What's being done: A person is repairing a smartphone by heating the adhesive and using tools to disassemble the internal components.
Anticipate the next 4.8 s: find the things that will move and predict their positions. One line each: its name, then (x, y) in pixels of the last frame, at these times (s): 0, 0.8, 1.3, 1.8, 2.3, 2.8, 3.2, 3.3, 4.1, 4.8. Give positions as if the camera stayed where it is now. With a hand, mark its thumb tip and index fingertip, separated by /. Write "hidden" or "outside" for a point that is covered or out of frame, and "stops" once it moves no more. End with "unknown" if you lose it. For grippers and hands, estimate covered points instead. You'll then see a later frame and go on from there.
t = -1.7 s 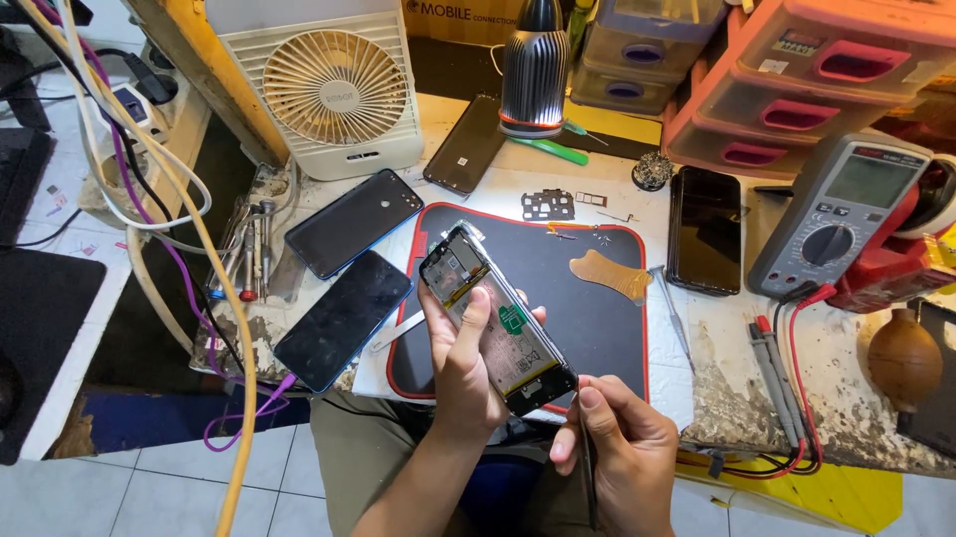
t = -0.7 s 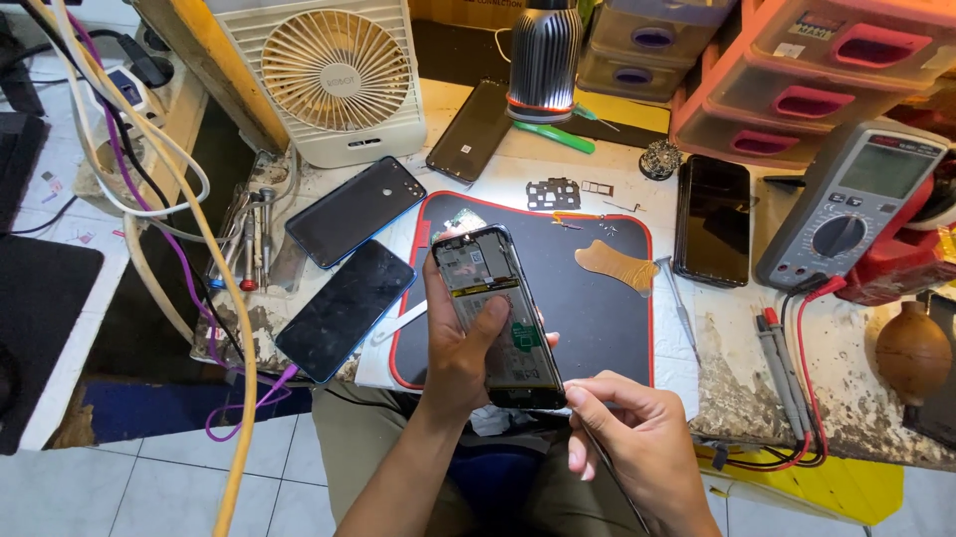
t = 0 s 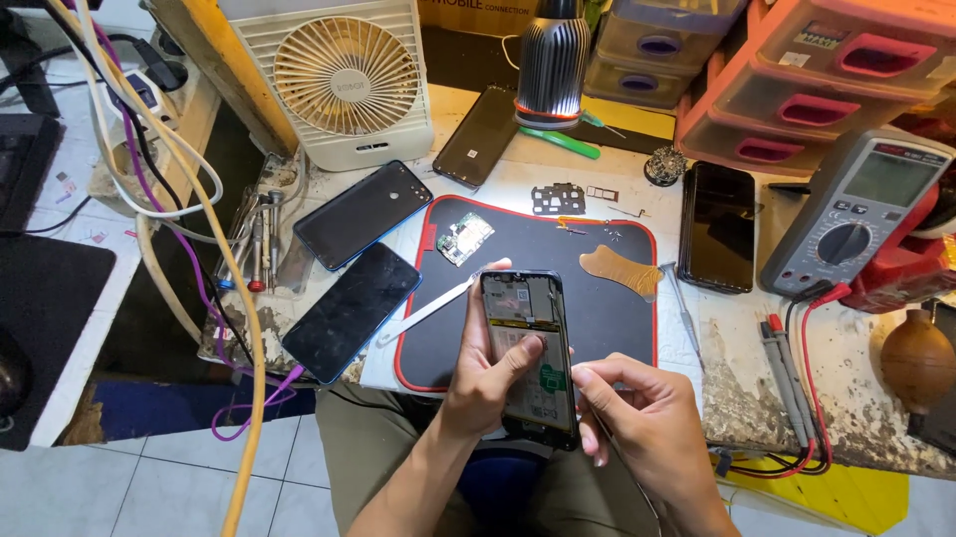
opened smartphone with exposed battery: (530, 359) (550, 382) (546, 377) (510, 346) (503, 340) (524, 349) (525, 354) (533, 357) (613, 333) (624, 324)
metal tweezers: (620, 456) (653, 429) (675, 395) (783, 392) (865, 390) stops
brown rubber air blower: (916, 361) (916, 361) (916, 361) (916, 361) (916, 361) (918, 341) outside outside (792, 330) (809, 327)
left hand: (537, 339)/(509, 267) (561, 377)/(555, 288) (562, 367)/(560, 280) (520, 315)/(515, 267) (509, 307)/(498, 263) (535, 323)/(513, 260) (541, 328)/(518, 259) (549, 332)/(527, 263) (589, 367)/(625, 296) (593, 355)/(629, 303)
right hand: (575, 374)/(564, 392) (615, 340)/(602, 355) (650, 320)/(636, 325) (841, 352)/(832, 336) (720, 317)/(719, 308) (869, 325)/(905, 344) (943, 341)/outside outside (788, 254)/(788, 326) (843, 260)/(816, 315)

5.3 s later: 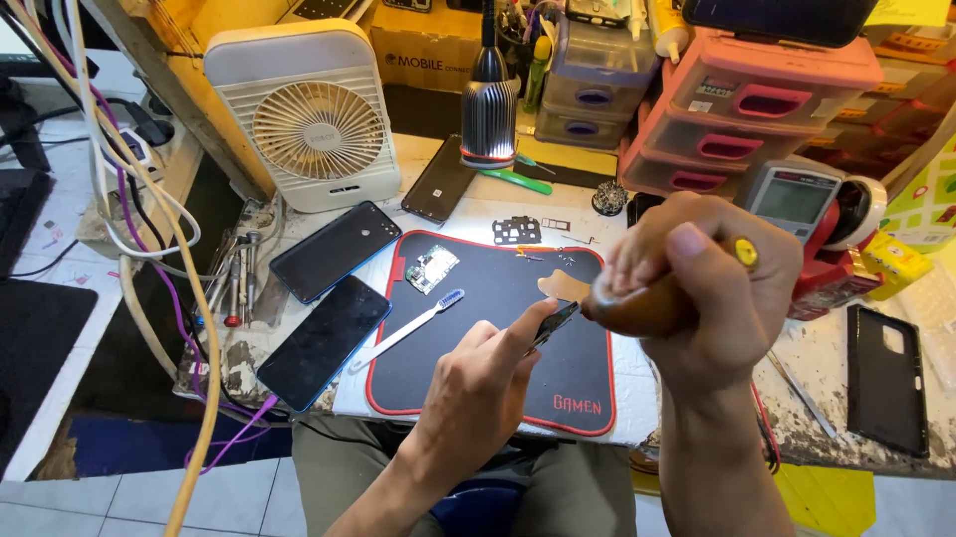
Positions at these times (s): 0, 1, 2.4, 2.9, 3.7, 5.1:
opened smartphone with exposed battery: (550, 325) (506, 344) (488, 321) (492, 327) (508, 347) (523, 390)
brown rubber air blower: (650, 303) (650, 388) (575, 364) (565, 356) (611, 375) (620, 310)
left hand: (530, 355)/(547, 305) (497, 307)/(508, 290) (465, 289)/(473, 278) (470, 292)/(472, 284) (495, 310)/(495, 292) (532, 352)/(531, 319)
right hand: (677, 234)/(643, 287) (729, 381)/(667, 385) (561, 340)/(557, 332) (546, 333)/(548, 341) (654, 332)/(650, 378) (670, 259)/(656, 298)

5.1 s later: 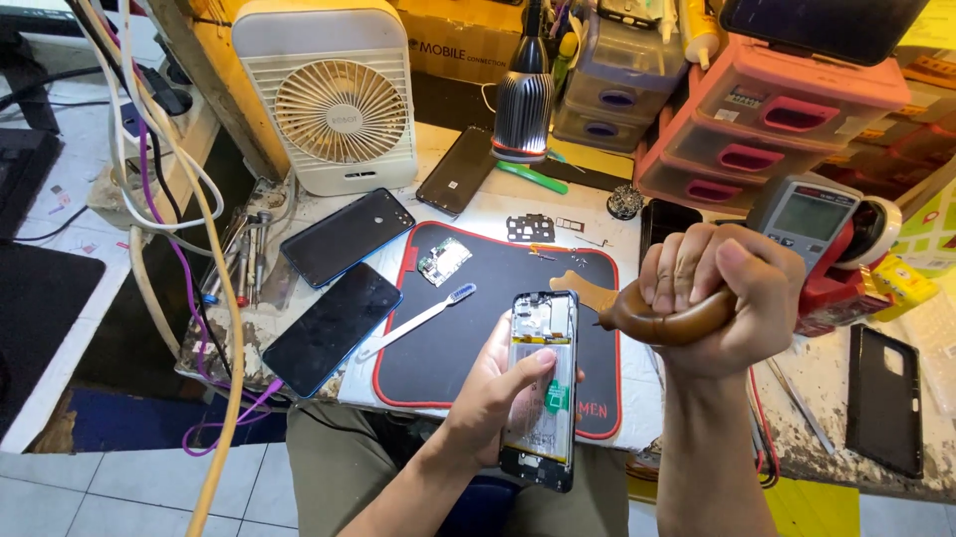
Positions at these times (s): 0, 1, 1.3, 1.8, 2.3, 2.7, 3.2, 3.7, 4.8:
opened smartphone with exposed battery: (541, 388) (523, 356) (516, 388) (519, 390) (519, 349) (507, 321) (498, 319) (499, 323) (510, 351)
brown rubber air blower: (669, 315) (576, 298) (549, 302) (552, 305) (505, 327) (518, 353) (509, 402) (543, 373) (533, 352)
left hand: (554, 351)/(551, 317) (530, 374)/(523, 315) (536, 362)/(520, 328) (536, 363)/(521, 326) (485, 282)/(539, 277) (477, 277)/(474, 261) (456, 277)/(514, 282) (462, 284)/(538, 305) (493, 304)/(502, 302)
right hand: (715, 266)/(696, 305) (571, 250)/(567, 298) (552, 267)/(535, 294) (552, 263)/(561, 306) (511, 295)/(496, 311) (514, 320)/(524, 356) (510, 384)/(513, 409) (557, 337)/(556, 370) (553, 323)/(530, 334)

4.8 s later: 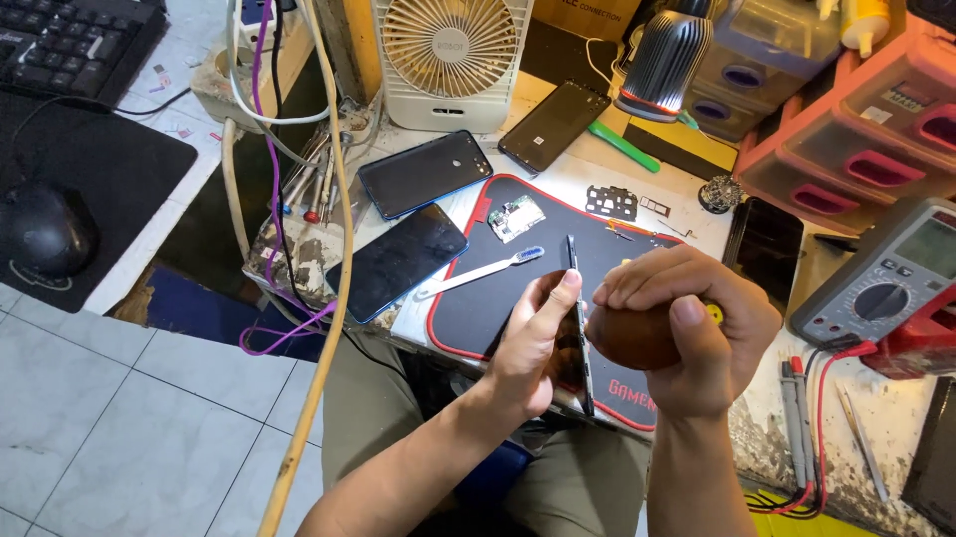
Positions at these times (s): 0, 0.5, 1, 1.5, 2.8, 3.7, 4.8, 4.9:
opened smartphone with exposed battery: (577, 327) (575, 328) (566, 318) (590, 341) (590, 345) (585, 304) (627, 330) (618, 327)
brown rubber air blower: (638, 331) (630, 342) (797, 387) (675, 376) (663, 367) (673, 446) (813, 346) (762, 333)
left hand: (571, 275)/(576, 276) (576, 273)/(573, 275) (570, 267)/(567, 269) (612, 294)/(599, 293) (611, 294)/(598, 294) (542, 246)/(608, 258) (631, 368)/(651, 286) (622, 364)/(647, 282)
right hand: (676, 304)/(631, 311) (657, 310)/(618, 326) (819, 322)/(786, 349) (717, 352)/(685, 386) (700, 324)/(683, 370) (724, 450)/(681, 464) outside/(834, 337) (894, 318)/(748, 319)

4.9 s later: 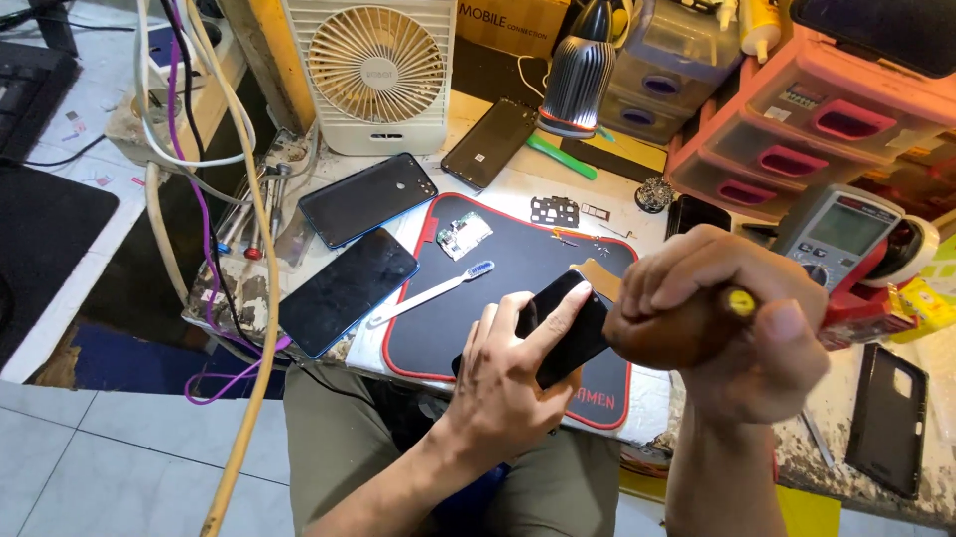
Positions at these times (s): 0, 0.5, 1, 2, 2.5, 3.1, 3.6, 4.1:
opened smartphone with exposed battery: (562, 331) (553, 317) (524, 309) (527, 326) (520, 304) (516, 308) (519, 313) (523, 319)
brown rubber air blower: (672, 328) (722, 276) (664, 198) (585, 209) (490, 276) (512, 314) (583, 331) (592, 316)
left hand: (570, 367)/(583, 286) (568, 348)/(556, 266) (536, 275)/(561, 268) (540, 289)/(566, 280) (502, 253)/(563, 276) (492, 250)/(557, 268) (495, 251)/(560, 272) (506, 256)/(568, 278)
right hand: (771, 304)/(663, 315) (841, 230)/(749, 258) (741, 174)/(693, 180) (631, 178)/(600, 213) (503, 231)/(517, 305) (535, 277)/(534, 338) (636, 300)/(594, 345) (648, 287)/(612, 324)

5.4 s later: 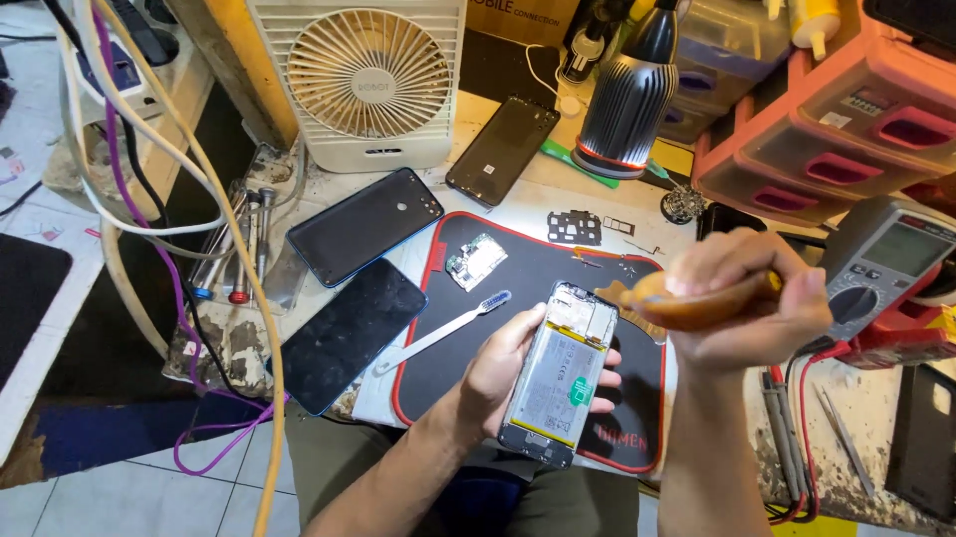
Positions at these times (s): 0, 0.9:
brown rubber air blower: (695, 303) (601, 388)
left hand: (545, 301)/(614, 335) (536, 299)/(584, 304)
right hand: (814, 282)/(718, 297) (698, 353)/(626, 383)

